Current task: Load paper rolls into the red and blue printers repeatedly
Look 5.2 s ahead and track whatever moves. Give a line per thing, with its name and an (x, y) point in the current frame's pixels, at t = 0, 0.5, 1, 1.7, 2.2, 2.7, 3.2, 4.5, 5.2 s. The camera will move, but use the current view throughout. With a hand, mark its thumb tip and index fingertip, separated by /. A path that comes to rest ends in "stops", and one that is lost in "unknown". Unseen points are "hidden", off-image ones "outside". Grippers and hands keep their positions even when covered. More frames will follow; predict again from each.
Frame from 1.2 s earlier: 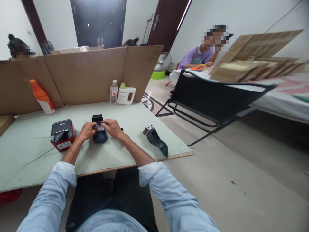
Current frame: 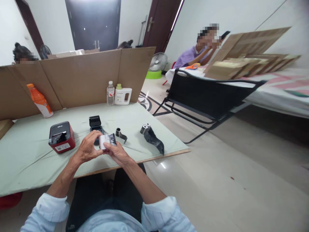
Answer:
white paper roll with printed end: (104, 142) (104, 142) (106, 147) (104, 150) (108, 155) (108, 156) (105, 147) (97, 132) (97, 131)
left hand: (103, 148)/(104, 139) (102, 149)/(105, 138) (104, 152)/(108, 141) (102, 154)/(106, 145) (107, 160)/(111, 149) (105, 158)/(111, 150) (100, 146)/(104, 144) (93, 132)/(96, 132) (97, 133)/(97, 137)
right hand: (103, 143)/(101, 143) (104, 144)/(103, 144) (108, 147)/(102, 146) (103, 151)/(104, 153) (112, 158)/(105, 158) (108, 159)/(108, 159) (102, 153)/(105, 153) (98, 133)/(96, 134) (99, 133)/(97, 134)

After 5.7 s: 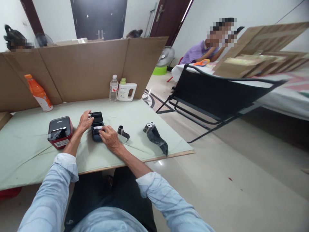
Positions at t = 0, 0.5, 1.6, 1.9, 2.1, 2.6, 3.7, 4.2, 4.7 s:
blue portable printer: (98, 128) (97, 131) (99, 131) (99, 130) (100, 129) (107, 114) (122, 117) stops
small paper roll with short dark tail: (121, 131) (121, 131) (121, 131) (121, 131) (121, 131) (121, 131) (126, 127) (127, 127) (126, 131)
left hand: (92, 118)/(92, 111) (95, 136)/(96, 127) (97, 141)/(94, 125) (98, 141)/(96, 122) (98, 140)/(97, 121) (105, 123)/(102, 107) (122, 129)/(125, 128) (121, 130)/(125, 125) unknown
right hand: (100, 133)/(98, 133) (100, 135)/(97, 133) (98, 139)/(100, 125) (98, 138)/(100, 124) (98, 137)/(101, 126) (98, 138)/(102, 139) (104, 146)/(105, 146) (114, 171)/(101, 166) (125, 154)/(115, 153)

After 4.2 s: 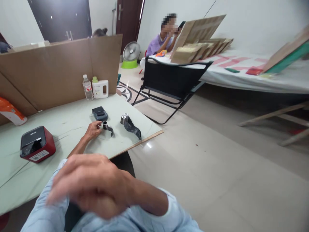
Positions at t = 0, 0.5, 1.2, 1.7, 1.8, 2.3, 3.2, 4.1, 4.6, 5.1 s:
red and black printer: (37, 144) (37, 144) (36, 150) (61, 138) (68, 136) (72, 136) (72, 135) (72, 133) (72, 133) (69, 129)
right hand: (78, 175)/(66, 174) (90, 155)/(82, 157) (53, 157)/(52, 141) (69, 147)/(69, 132) (75, 144)/(75, 130) (79, 144)/(80, 130) (79, 143)/(80, 129) (80, 143)/(80, 130) (79, 143)/(80, 129) (70, 132)/(67, 123)

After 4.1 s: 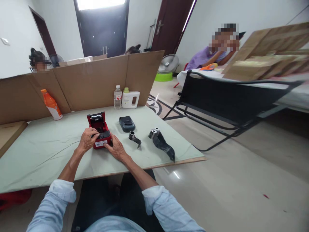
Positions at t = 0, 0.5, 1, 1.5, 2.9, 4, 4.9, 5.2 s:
paper roll with black tail: (152, 134) (152, 134) (152, 134) (152, 134) hidden (143, 130) (129, 133) (115, 147)
white paper roll with long dark tail: (101, 133) (100, 134) (98, 130) (97, 126) (159, 125) (151, 129) (145, 135) (145, 135)
left hand: (98, 134)/(100, 135) (100, 142)/(102, 132) (98, 130)/(98, 132) (98, 133)/(98, 129) (159, 122)/(164, 124) (140, 131)/(150, 123) (124, 133)/(129, 135) (115, 150)/(118, 152)
right hand: (105, 144)/(107, 131) (105, 143)/(107, 131) (100, 131)/(99, 122) (96, 126)/(96, 128) (178, 140)/(174, 142) (165, 147)/(162, 149) (139, 153)/(140, 142) (125, 149)/(126, 156)

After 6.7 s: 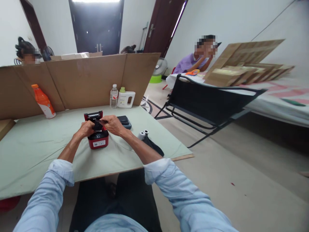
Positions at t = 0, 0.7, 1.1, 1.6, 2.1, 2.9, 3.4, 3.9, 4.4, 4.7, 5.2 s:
red and black printer: (97, 133) (97, 133) (96, 132) (97, 133) (98, 134) (97, 134) (82, 133) (71, 135) (72, 132) stops
paper roll with black tail: (97, 126) (95, 131) (95, 135) hidden hidden hidden hidden hidden hidden hidden hidden
left hand: (96, 132)/(96, 133) (92, 131)/(94, 129) (88, 122)/(85, 111) (94, 142)/(92, 127) (92, 143)/(91, 131) (100, 145)/(88, 128) (84, 144)/(72, 129) (74, 145)/(60, 135) (99, 141)/(99, 135) (121, 129)/(121, 113) (124, 128)/(123, 111)
right hand: (101, 122)/(98, 125) (98, 130)/(94, 130) (101, 134)/(96, 134) (102, 142)/(96, 137) (103, 141)/(103, 127) (103, 146)/(105, 134) (89, 145)/(90, 132) (82, 150)/(82, 138) (104, 147)/(104, 145) stops

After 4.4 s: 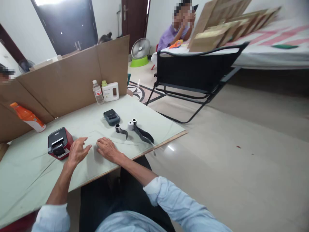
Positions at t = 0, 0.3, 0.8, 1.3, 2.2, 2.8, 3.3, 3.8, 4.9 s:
blue portable printer: (112, 117) (112, 117) (113, 115) (103, 117) (92, 136) (92, 139) stops
left hand: (90, 145)/(88, 139) (110, 127)/(106, 111) (113, 124)/(109, 107) (105, 126)/(99, 109) (93, 145)/(85, 131) (94, 146)/(88, 135) (94, 146)/(91, 138) (92, 144)/(90, 138) (88, 140)/(88, 139)
right hand: (97, 149)/(97, 147) (96, 148)/(97, 146) (96, 147)/(97, 145) (96, 146)/(97, 144) (95, 142)/(95, 132) (96, 144)/(94, 134) (96, 144)/(95, 134) (97, 145)/(92, 139) (94, 136)/(92, 132)

